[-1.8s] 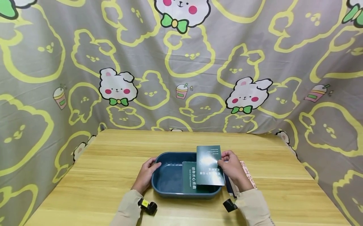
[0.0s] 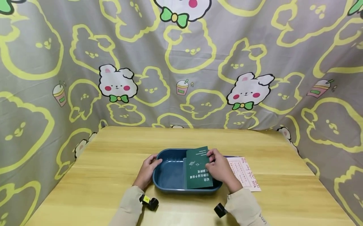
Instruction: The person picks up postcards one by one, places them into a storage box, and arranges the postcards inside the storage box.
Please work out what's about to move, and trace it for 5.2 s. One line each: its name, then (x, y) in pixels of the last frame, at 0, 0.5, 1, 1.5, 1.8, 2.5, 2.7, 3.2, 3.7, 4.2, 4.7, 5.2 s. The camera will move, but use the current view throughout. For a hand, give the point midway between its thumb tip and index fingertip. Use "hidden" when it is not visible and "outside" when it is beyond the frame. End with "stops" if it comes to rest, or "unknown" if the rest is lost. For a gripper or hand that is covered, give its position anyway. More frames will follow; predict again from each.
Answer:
green postcard with planet drawing: (199, 167) (198, 168) (198, 169) (197, 170) (198, 171) (198, 173) (198, 173) (197, 173) stops
right hand: (209, 160) (206, 165) (205, 167) (204, 168) (203, 168) (205, 166) (205, 167) (203, 169) (200, 174) (198, 178) (197, 181) (196, 184)

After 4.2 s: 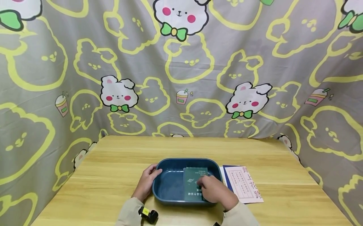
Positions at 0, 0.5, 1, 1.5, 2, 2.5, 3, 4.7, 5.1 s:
right hand: (198, 188) (197, 191) (197, 193) (196, 188) (205, 174) (234, 167) (249, 176) unknown

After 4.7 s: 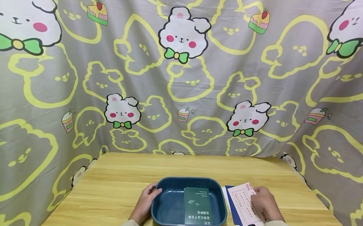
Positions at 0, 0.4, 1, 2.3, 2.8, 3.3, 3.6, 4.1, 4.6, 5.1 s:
pink postcard with red lettering: hidden (246, 202) (244, 199) (238, 192) (236, 188) (237, 185) (235, 184) (229, 183) (222, 182) (215, 185)

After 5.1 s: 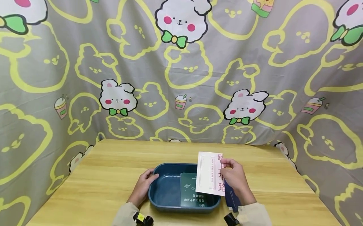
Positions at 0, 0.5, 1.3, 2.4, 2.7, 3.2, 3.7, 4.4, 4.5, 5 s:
pink postcard with red lettering: (210, 173) (205, 174) (199, 181) (196, 185) (195, 185) (195, 186) (196, 188) stops
right hand: (221, 167) (216, 169) (208, 174) (204, 179) (203, 180) (204, 180) (203, 183) (191, 191) (191, 191) (192, 185)

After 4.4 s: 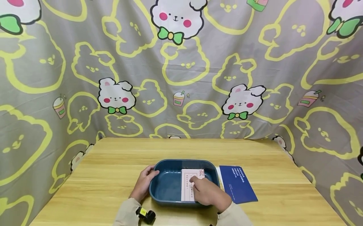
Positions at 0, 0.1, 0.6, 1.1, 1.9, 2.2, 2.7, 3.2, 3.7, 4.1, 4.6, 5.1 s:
blue postcard with small white text: (238, 184) (238, 184) (238, 184) (238, 184) (237, 182) (237, 183) (237, 182) (238, 182) (239, 176) (238, 171) (234, 169) (234, 166)
right hand: (191, 186) (190, 186) (192, 180) (205, 170) (240, 171) (244, 180) (245, 181) (248, 176) (249, 170) (248, 165) (246, 164) (247, 162)

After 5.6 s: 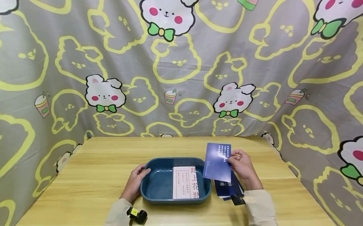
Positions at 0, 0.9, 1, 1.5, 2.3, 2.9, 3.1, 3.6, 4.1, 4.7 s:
blue postcard with small white text: (218, 162) (201, 167) (200, 167) (196, 169) (189, 175) (187, 179) (188, 179) (189, 180) (186, 182) (186, 183)
right hand: (232, 158) (213, 161) (212, 161) (206, 163) (198, 167) (195, 173) (194, 173) (195, 172) (197, 172) (186, 186)

